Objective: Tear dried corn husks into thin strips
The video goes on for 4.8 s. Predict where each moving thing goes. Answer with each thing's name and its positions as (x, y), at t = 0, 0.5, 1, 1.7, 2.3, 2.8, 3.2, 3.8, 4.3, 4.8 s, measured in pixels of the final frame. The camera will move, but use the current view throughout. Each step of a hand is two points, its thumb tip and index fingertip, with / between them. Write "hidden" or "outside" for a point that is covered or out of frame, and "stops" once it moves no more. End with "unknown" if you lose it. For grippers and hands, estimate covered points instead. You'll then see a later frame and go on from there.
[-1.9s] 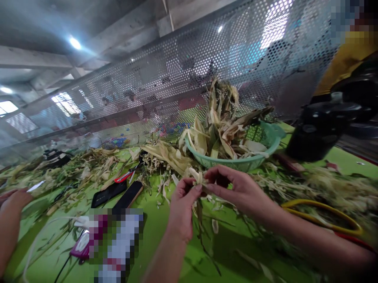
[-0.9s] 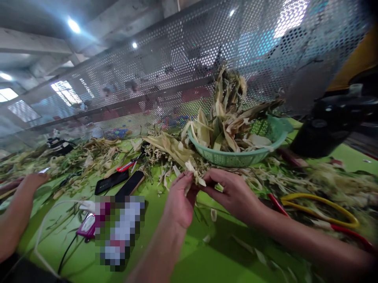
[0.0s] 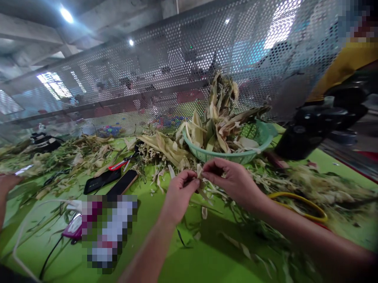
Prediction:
small corn husk bundle with trailing strips: (199, 178) (205, 181) (188, 177) (195, 179) (198, 180) (202, 182) (220, 195) (202, 182) (199, 179) (207, 183)
left hand: (202, 180)/(202, 180) (206, 182)/(207, 182) (190, 174)/(190, 175) (196, 178)/(194, 177) (199, 179)/(198, 177) (202, 181)/(201, 180) (220, 192)/(216, 192) (201, 178)/(199, 178) (200, 177)/(199, 177) (208, 186)/(210, 184)
right hand: (203, 173)/(204, 173) (205, 176)/(205, 166) (245, 199)/(237, 202) (235, 179)/(234, 176) (220, 174)/(216, 171) (217, 176)/(214, 168) (217, 171)/(214, 158) (210, 188)/(204, 174) (212, 180)/(212, 180) (210, 181)/(211, 178)

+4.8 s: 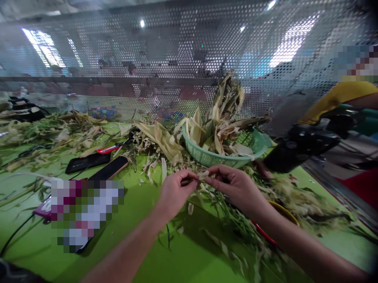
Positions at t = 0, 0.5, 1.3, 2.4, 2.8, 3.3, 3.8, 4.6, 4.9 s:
small corn husk bundle with trailing strips: (200, 179) (198, 179) (205, 193) (199, 180) (204, 189) (198, 178) (199, 184) (198, 178) (199, 185)
left hand: (202, 183)/(203, 181) (197, 178)/(197, 178) (209, 196)/(209, 194) (198, 180)/(200, 180) (206, 190)/(206, 187) (199, 176)/(195, 173) (200, 188)/(203, 189) (197, 177)/(195, 176) (199, 188)/(202, 187)
right hand: (205, 178)/(204, 175) (207, 183)/(204, 183) (208, 181)/(208, 182) (206, 187)/(202, 190) (207, 178)/(209, 180) (203, 182)/(203, 186) (208, 190)/(201, 193) (206, 188)/(198, 188) (206, 184)/(203, 186)

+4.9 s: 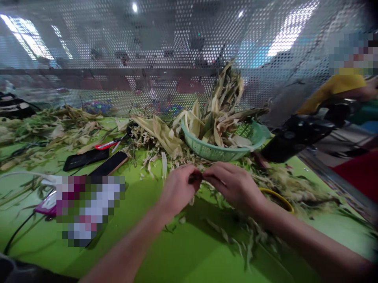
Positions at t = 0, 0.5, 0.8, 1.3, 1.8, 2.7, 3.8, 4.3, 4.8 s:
small corn husk bundle with trailing strips: (200, 178) (200, 171) (196, 169) (184, 161) (186, 161) (200, 170) (205, 166) (206, 174) (203, 172)
left hand: (200, 180)/(203, 179) (200, 170)/(194, 167) (195, 167)/(193, 164) (184, 158)/(183, 156) (185, 158)/(184, 156) (198, 171)/(199, 168) (207, 178)/(208, 163) (193, 167)/(191, 157) (192, 170)/(196, 164)
right hand: (207, 176)/(204, 178) (203, 172)/(204, 173) (201, 174)/(196, 172) (201, 182)/(200, 186) (211, 170)/(203, 157) (200, 173)/(203, 173) (205, 166)/(203, 169) (208, 166)/(209, 170) (207, 169)/(208, 174)

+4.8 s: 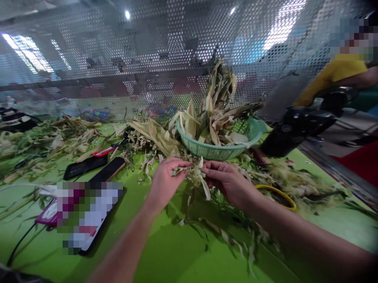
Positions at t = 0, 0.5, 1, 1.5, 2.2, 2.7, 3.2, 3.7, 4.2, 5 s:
small corn husk bundle with trailing strips: (198, 173) (198, 179) (194, 183) (196, 184) (197, 188) (199, 185) (198, 187) (197, 187) (198, 185) (200, 186)
left hand: (187, 171)/(191, 165) (198, 174)/(199, 173) (194, 172)/(195, 174) (196, 179)/(192, 177) (199, 182)/(197, 181) (198, 180)/(195, 177) (201, 182)/(194, 178) (202, 183)/(194, 178) (195, 182)/(196, 178) (194, 178)/(202, 177)
right hand: (201, 169)/(203, 174) (199, 175)/(200, 176) (195, 181)/(195, 182) (198, 178)/(204, 183) (198, 180)/(201, 188) (203, 177)/(202, 178) (203, 182)/(201, 184) (201, 183)/(200, 185) (201, 181)/(197, 177) (200, 179)/(199, 178)

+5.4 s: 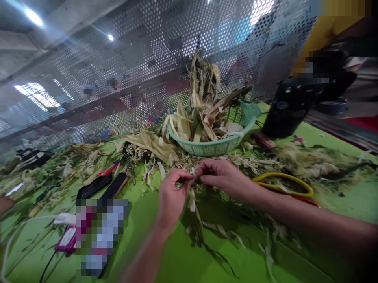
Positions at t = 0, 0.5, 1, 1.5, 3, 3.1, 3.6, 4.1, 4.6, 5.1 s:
left hand: (191, 180)/(193, 179) (189, 177)/(187, 176) (191, 176)/(187, 176) (191, 175)/(186, 173) (193, 179)/(191, 175) (194, 179)/(191, 176) (194, 182)/(192, 177) (195, 183)/(190, 176) (194, 183)/(194, 176) (194, 180)/(190, 174)
right hand: (201, 179)/(200, 177) (198, 174)/(198, 172) (195, 174)/(200, 177) (195, 172)/(201, 173) (195, 177)/(194, 177) (197, 176)/(194, 177) (198, 176)/(196, 178) (196, 176)/(195, 178) (200, 178)/(196, 179) (202, 178)/(200, 182)

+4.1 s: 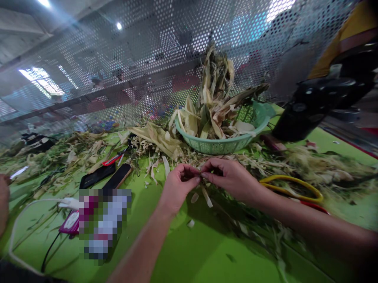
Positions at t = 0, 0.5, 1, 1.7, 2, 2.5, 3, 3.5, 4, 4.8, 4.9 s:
small corn husk bundle with trailing strips: (202, 182) (201, 181) (201, 177) (203, 179) (202, 179) (197, 173) (199, 176) (202, 183) (200, 178) (208, 180) (209, 182)
left hand: (202, 179)/(198, 172) (201, 179)/(202, 172) (201, 177)/(198, 170) (205, 178)/(196, 171) (203, 177)/(197, 171) (190, 179)/(192, 173) (193, 181)/(199, 179) (193, 184)/(201, 186) (197, 174)/(200, 173) (211, 184)/(208, 180) (211, 185)/(208, 182)
right hand: (203, 173)/(202, 174) (207, 175)/(203, 176) (210, 175)/(207, 179) (205, 174)/(205, 175) (205, 174)/(203, 175) (216, 167)/(208, 168) (204, 170)/(205, 171) (207, 169)/(204, 166) (201, 172)/(207, 172) (204, 171)/(213, 178) (205, 172)/(213, 178)

